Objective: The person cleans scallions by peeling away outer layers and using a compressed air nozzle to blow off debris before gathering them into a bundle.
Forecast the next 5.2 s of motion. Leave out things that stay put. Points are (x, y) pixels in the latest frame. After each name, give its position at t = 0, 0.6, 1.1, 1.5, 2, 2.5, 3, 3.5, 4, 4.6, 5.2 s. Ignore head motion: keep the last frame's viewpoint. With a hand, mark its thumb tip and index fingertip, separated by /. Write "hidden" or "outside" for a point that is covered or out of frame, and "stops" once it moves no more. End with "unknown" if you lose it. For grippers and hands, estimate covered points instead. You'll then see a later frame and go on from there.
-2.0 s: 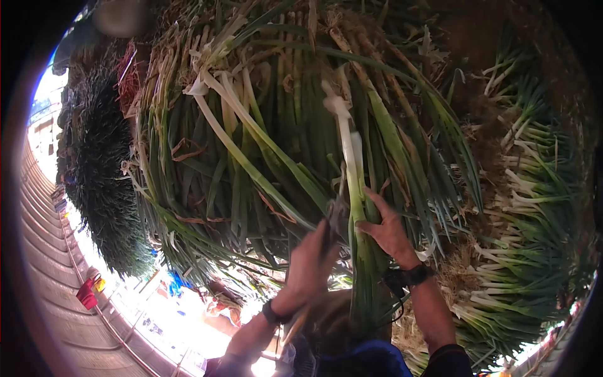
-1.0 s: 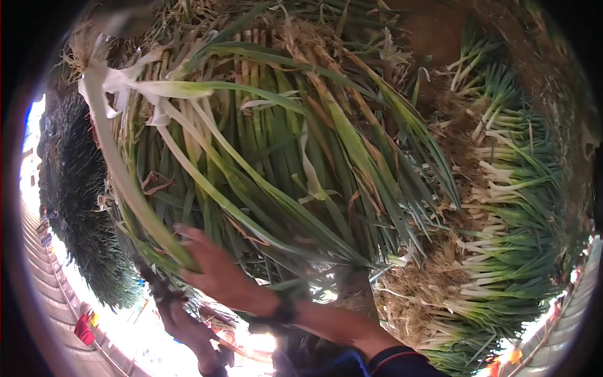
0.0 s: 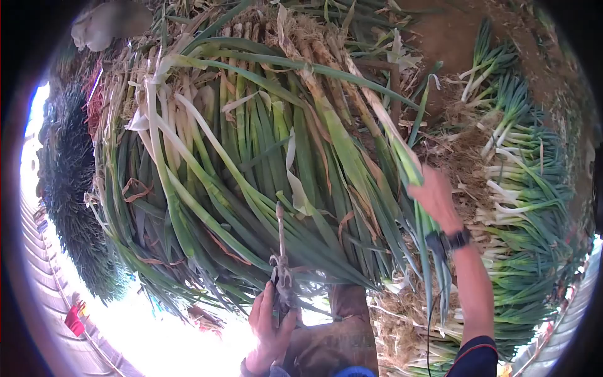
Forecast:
metal air nozzle with hose: (282, 273) (279, 335) (271, 296) (251, 226) (258, 196) (154, 286) (215, 269) (259, 276) (265, 314) (247, 251) (224, 203)
long scallion: (413, 174) (303, 267) (307, 279) (317, 266) (324, 264) (195, 243) (182, 194) stops
long scallion: hidden hidden hidden hidden hidden (339, 173) (365, 167) (334, 175) (273, 257) (279, 251) (291, 236)
left hand: (289, 314)/(266, 283) (283, 370)/(266, 343) (280, 331)/(262, 303) (256, 256)/(243, 231) (253, 221)/(251, 202) (176, 321)/(168, 296) (229, 309)/(209, 278) (266, 315)/(245, 285) (270, 346)/(251, 321) (257, 281)/(241, 256) (231, 228)/(222, 206)
right hand: (411, 188)/(420, 180) (302, 313)/(318, 288) (304, 315)/(312, 283) (312, 297)/(319, 274) (311, 288)/(314, 281) (209, 322)/(209, 279) (371, 166)/(379, 152) (336, 196)/(345, 165) (295, 286)/(301, 246) (296, 281)/(298, 249) (291, 268)/(310, 244)

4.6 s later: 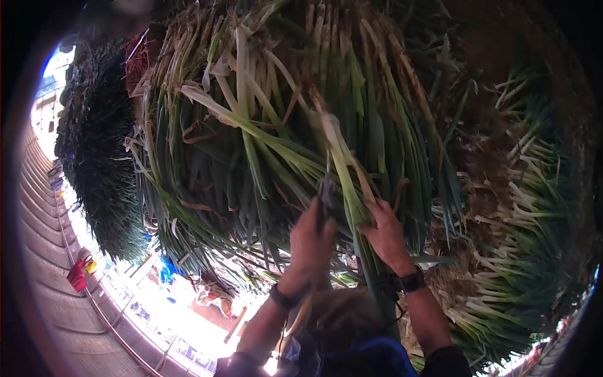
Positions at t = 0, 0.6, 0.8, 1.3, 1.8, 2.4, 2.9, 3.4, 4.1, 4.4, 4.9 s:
metal air nozzle with hose: (326, 193) (316, 146) (308, 148) (201, 227) (325, 212) (340, 220) (351, 278) (363, 274) (355, 158) (349, 134) (333, 207)
long scallion: (351, 198) (353, 192) (353, 195) (257, 179) (261, 137) stops
long scallion: hidden hidden hidden (432, 116) (437, 141) (442, 176) (374, 208) (383, 210) (395, 212) (397, 217) (400, 178)
left hand: (331, 222)/(317, 198) (321, 168)/(309, 150) (315, 179)/(305, 159) (223, 261)/(206, 231) (329, 246)/(312, 216) (340, 259)/(328, 226) (352, 314)/(336, 283) (363, 310)/(350, 284) (360, 180)/(345, 162) (355, 151)/(342, 144) (319, 240)/(315, 212)
right hand: (360, 228)/(366, 199) (350, 221)/(369, 201) (353, 217)/(371, 204) (269, 222)/(284, 185) (432, 154)/(446, 138) (433, 218)/(439, 197) (375, 252)/(382, 226) (383, 265)/(397, 224) (400, 261)/(409, 220) (403, 261)/(410, 219) (385, 255)/(413, 188)

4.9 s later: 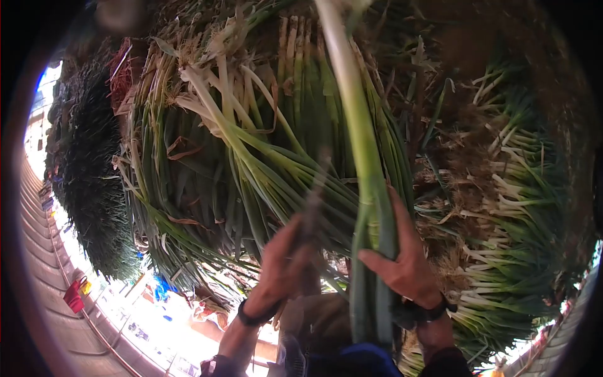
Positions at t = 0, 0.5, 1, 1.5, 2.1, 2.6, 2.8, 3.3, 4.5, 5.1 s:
metal air nozzle with hose: (311, 212) (228, 210) (312, 206) (313, 236) (321, 247) (294, 189) (296, 211) (196, 231) (315, 250) (330, 268)
long scallion: (371, 179) (228, 161) (228, 161) (228, 161) (228, 161) (228, 161) (228, 161) hidden hidden hidden
long scallion: hidden (382, 109) (380, 121) (338, 200) (347, 228) (346, 227) (344, 228) (252, 190) (256, 175) (256, 175)
long scallion: hidden hidden hidden hidden hidden hidden hidden hidden (363, 199) (346, 228)
left hand: (300, 245)/(294, 218) (241, 244)/(220, 215) (314, 244)/(297, 210) (316, 274)/(299, 243) (328, 278)/(310, 254) (302, 215)/(289, 199) (301, 236)/(287, 219) (216, 254)/(198, 229) (316, 289)/(304, 257) (333, 301)/(320, 272)
right hand: (361, 254)/(383, 188) (342, 158)/(349, 144) (381, 145)/(393, 127) (350, 234)/(359, 217) (350, 266)/(363, 246) (350, 266)/(362, 247) (350, 266)/(360, 247) (256, 255)/(266, 229) (376, 247)/(375, 227) (354, 265)/(366, 227)

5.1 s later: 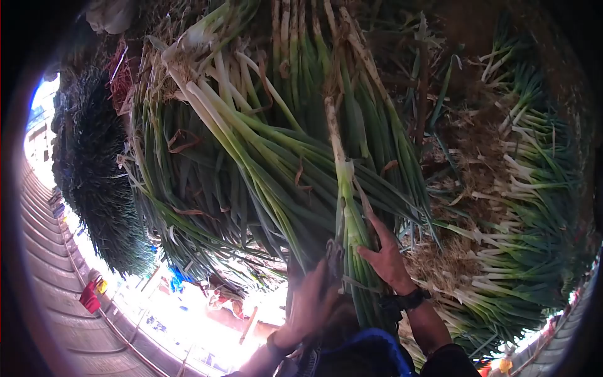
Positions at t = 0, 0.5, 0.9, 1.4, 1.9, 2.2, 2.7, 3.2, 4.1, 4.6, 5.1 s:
metal air nozzle with hose: (334, 254) (332, 154) (329, 141) (315, 168) (178, 226) (276, 201) (297, 207) (333, 260) (317, 134) (307, 161) hidden
long scallion: (351, 212) (355, 207) (356, 211) (360, 194) (222, 173) (226, 144) stops
long scallion: hidden hidden hidden hidden (392, 111) (395, 122) (408, 150) (341, 194) (345, 195) (354, 175) (287, 121)
left hand: (336, 288)/(323, 258) (336, 183)/(323, 161) (331, 162)/(321, 147) (313, 193)/(305, 168) (195, 245)/(185, 224) (286, 235)/(265, 210) (303, 246)/(283, 214) (335, 293)/(318, 265) (320, 156)/(307, 139) (303, 194)/(291, 166) (194, 182)/(173, 168)
right hand: (359, 250)/(370, 211) (366, 241)/(363, 223) (360, 237)/(372, 214) (356, 221)/(359, 207) (244, 187)/(252, 155) (390, 133)/(404, 118) (402, 171)/(413, 143) (340, 217)/(362, 169) (342, 215)/(352, 197) (353, 194)/(362, 175) (297, 132)/(303, 119)

